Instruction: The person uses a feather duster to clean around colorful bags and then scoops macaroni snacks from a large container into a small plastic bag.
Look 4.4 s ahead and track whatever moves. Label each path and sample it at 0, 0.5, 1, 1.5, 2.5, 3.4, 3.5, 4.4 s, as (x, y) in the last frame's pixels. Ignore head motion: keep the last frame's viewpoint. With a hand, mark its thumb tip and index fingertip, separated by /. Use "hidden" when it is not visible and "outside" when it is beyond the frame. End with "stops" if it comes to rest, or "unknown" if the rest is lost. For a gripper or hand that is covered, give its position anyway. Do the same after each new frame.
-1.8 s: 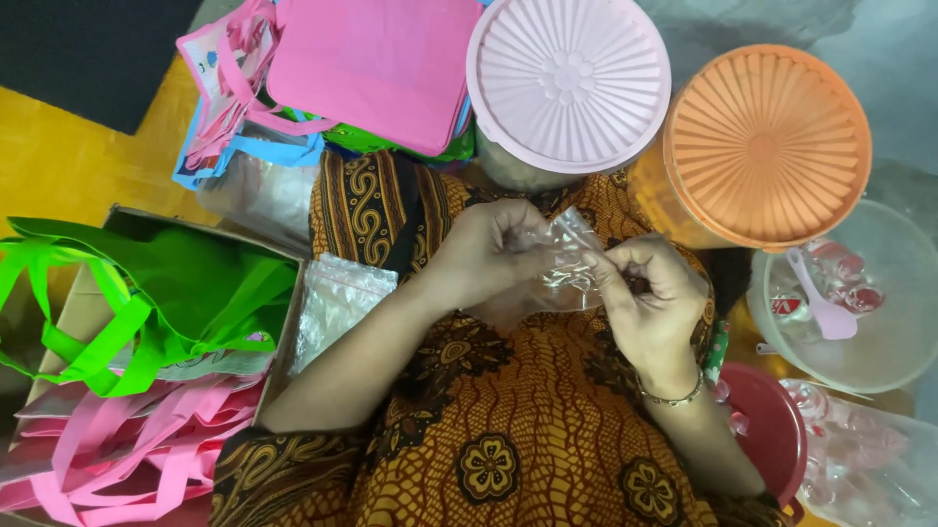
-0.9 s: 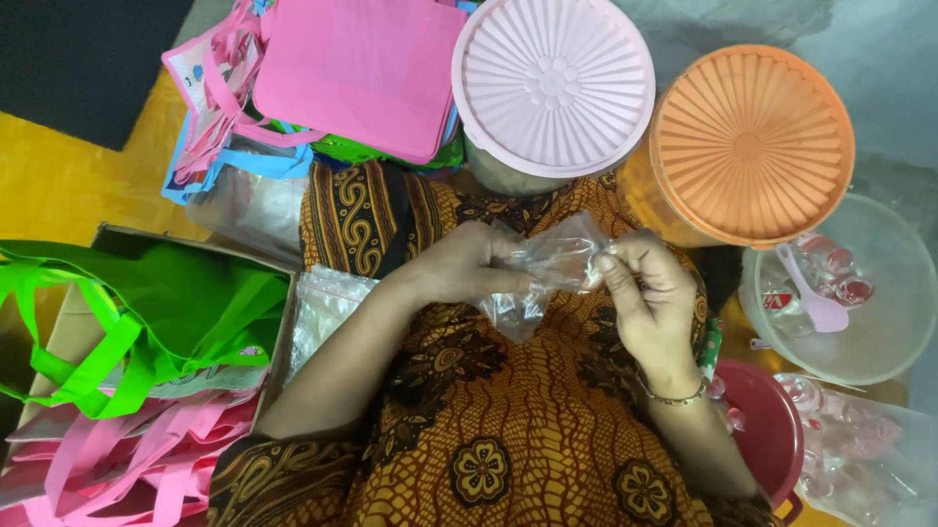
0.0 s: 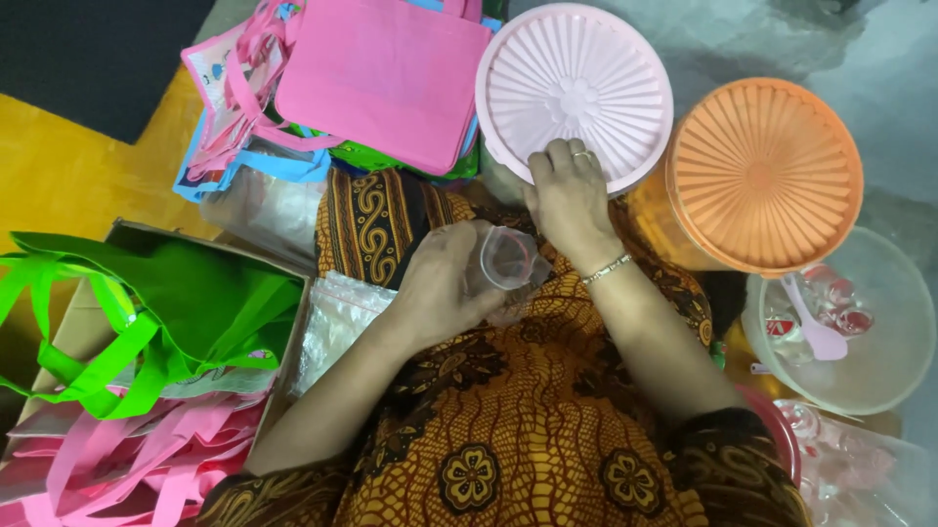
clear zip bag for macaroni: (507, 261) (506, 268) (500, 271) (519, 273) (520, 271) (523, 275) (525, 274) (480, 204)
small empty clear zip bag: (533, 274) (535, 268) (529, 264) (534, 260) (529, 264) (527, 259) (529, 256) (511, 274)
round pale pink lid: (575, 98) (572, 96) (597, 70) (792, 138) (771, 171) stops
pink plastic scoop: (815, 328) (815, 328) (815, 328) (815, 328) (815, 328) (806, 365) (910, 323) (594, 99)
left hand: (520, 287)/(491, 243) (509, 296)/(496, 252) (503, 295)/(499, 261) (522, 299)/(516, 258) (520, 294)/(521, 263) (528, 304)/(522, 261) (526, 300)/(523, 260) (502, 223)/(485, 185)
right hand: (524, 186)/(536, 171) (498, 166)/(515, 162) (548, 111)/(579, 113) (726, 184)/(745, 188) (895, 418)/(888, 417) (832, 319)/(809, 338) (864, 353)/(859, 347) (603, 100)/(601, 99)

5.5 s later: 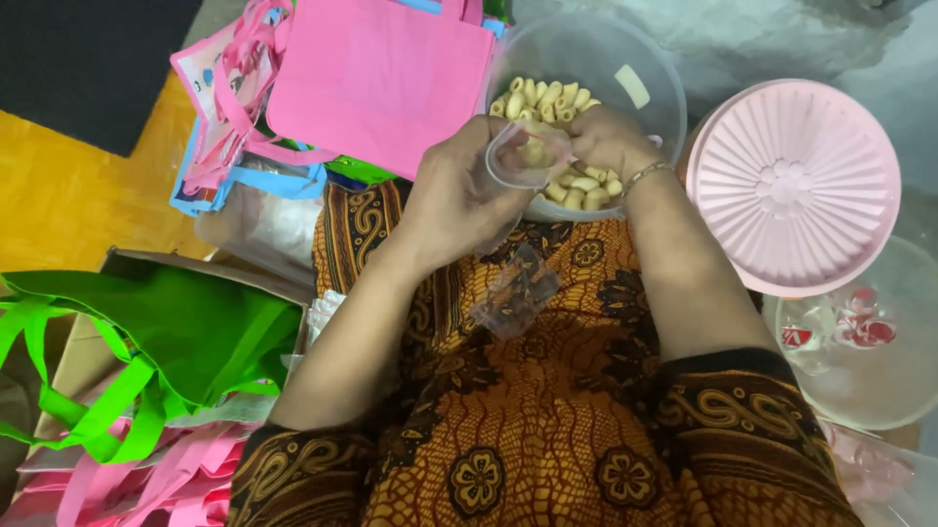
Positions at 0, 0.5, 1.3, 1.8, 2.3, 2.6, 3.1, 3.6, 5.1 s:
clear zip bag for macaroni: (522, 157) (504, 196) (513, 142) (538, 105) (594, 78) (616, 67) (630, 66) (633, 82) (621, 131)
pink plastic scoop: (564, 146) (565, 145) (563, 136) (624, 76) (675, 41) (691, 25) (703, 35) (757, 32) (659, 99)
left hand: (542, 183)/(529, 144) (521, 223)/(512, 178) (521, 178)/(502, 130) (553, 134)/(525, 88) (615, 105)/(581, 68) (631, 99)/(600, 53) (651, 105)/(620, 5) (658, 111)/(636, 31) (646, 176)/(617, 55)
right hand: (553, 148)/(572, 154) (565, 148)/(558, 150) (574, 130)/(567, 126) (652, 82)/(632, 79) (709, 59)/(687, 26) (727, 61)/(715, 7) (734, 72)/(731, 30) (688, 50)/(729, 35) (654, 123)/(638, 114)

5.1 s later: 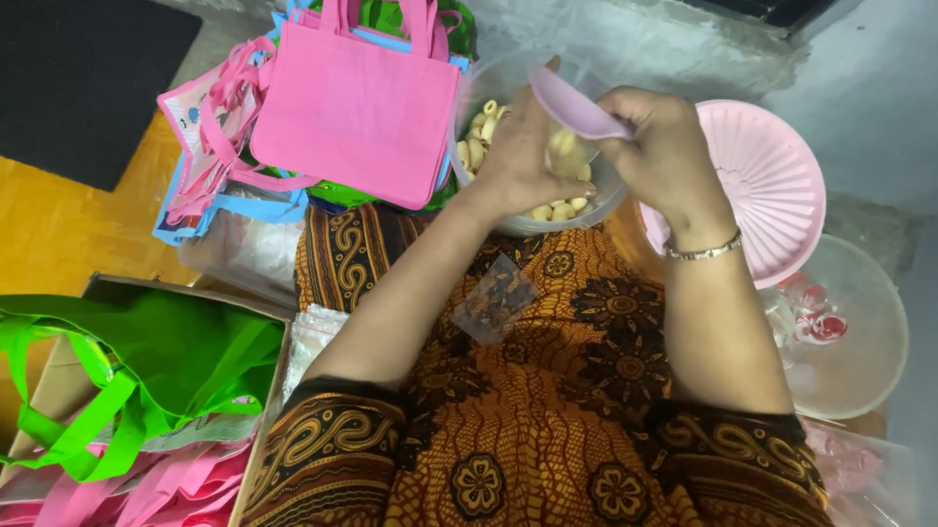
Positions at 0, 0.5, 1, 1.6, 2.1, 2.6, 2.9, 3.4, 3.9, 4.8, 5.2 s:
clear zip bag for macaroni: (567, 146) (469, 95) (433, 102) (446, 111) (433, 97) (500, 101) (540, 110) (558, 122) (556, 114) (570, 126) (585, 120)
pink plastic scoop: (589, 114) (563, 106) (564, 118) (544, 165) (536, 141) (609, 83) (630, 82) (605, 92) (602, 60) (641, 80) (648, 87)
left hand: (594, 186)/(560, 82) (507, 128)/(466, 75) (470, 129)/(430, 85) (479, 140)/(441, 94) (473, 115)/(404, 57) (527, 131)/(484, 55) (547, 142)/(527, 66) (567, 154)/(545, 85) (571, 140)/(534, 88) (561, 177)/(575, 120) (576, 172)/(588, 127)
right hand: (593, 137)/(577, 129) (571, 102)/(573, 129) (549, 122)/(545, 130) (526, 163)/(525, 169) (534, 130)/(524, 133) (625, 80)/(614, 85) (667, 75)/(648, 78) (636, 87)/(628, 97) (642, 86)/(640, 68) (601, 101)/(620, 90) (621, 103)/(636, 82)

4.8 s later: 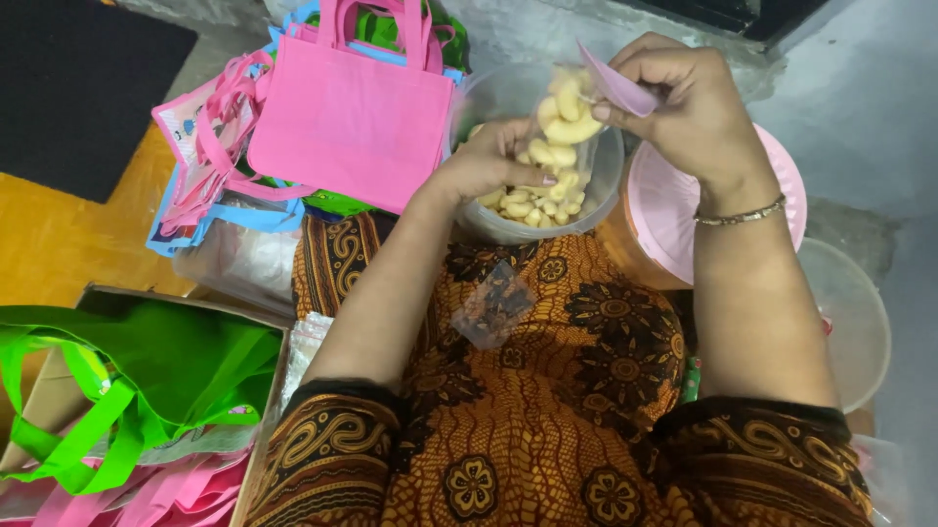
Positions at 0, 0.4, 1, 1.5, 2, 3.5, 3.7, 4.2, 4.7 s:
clear zip bag for macaroni: (560, 135) (574, 129) (571, 140) (560, 155) (562, 158) (561, 158) (559, 154) (559, 165) (561, 177)
pink plastic scoop: (627, 91) (634, 97) (626, 110) (605, 125) (606, 130) (618, 128) (617, 130) (594, 161) (575, 190)
left hand: (553, 184)/(565, 129) (567, 179)/(578, 135) (576, 157)/(574, 107) (573, 178)/(574, 90) (572, 163)/(574, 97) (557, 202)/(561, 172) (555, 195)/(562, 155) (555, 200)/(553, 163) (559, 217)/(560, 167)
right hand: (589, 110)/(608, 100) (608, 112)/(622, 92) (620, 107)/(614, 96) (608, 131)/(595, 117) (598, 137)/(595, 124) (588, 144)/(599, 134) (585, 160)/(596, 138) (592, 191)/(589, 136) (590, 220)/(574, 151)

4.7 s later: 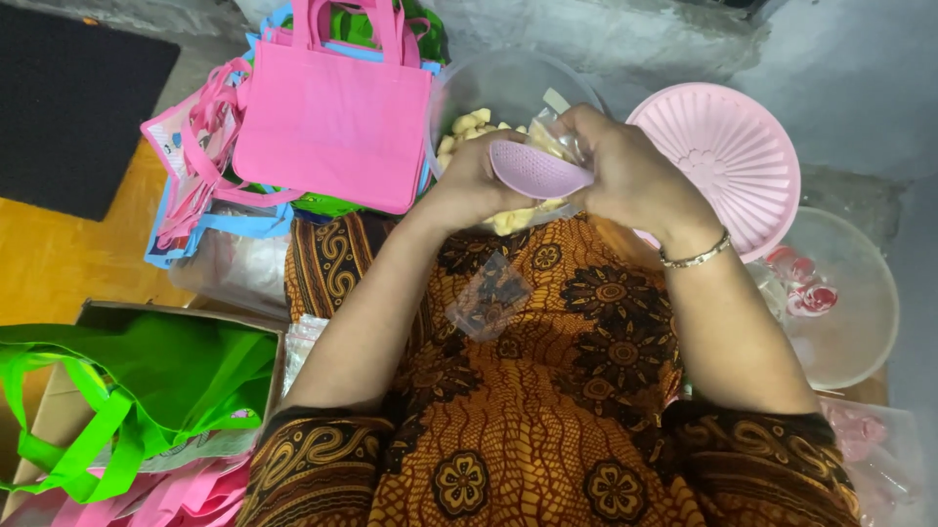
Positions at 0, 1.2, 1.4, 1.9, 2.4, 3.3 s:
clear zip bag for macaroni: (539, 161) (525, 181) (520, 190) (512, 194) (514, 197) (434, 156)
pink plastic scoop: (553, 173) (569, 150) (567, 153) (550, 145) (569, 163) (496, 173)
left hand: (541, 202)/(540, 151) (541, 177)/(552, 153) (550, 189)/(555, 155) (549, 198)/(559, 167) (537, 178)/(552, 163) (435, 131)/(444, 107)
right hand: (570, 203)/(549, 133) (563, 166)/(559, 145) (553, 164)/(548, 143) (530, 167)/(520, 160) (552, 183)/(542, 154) (482, 180)/(493, 182)

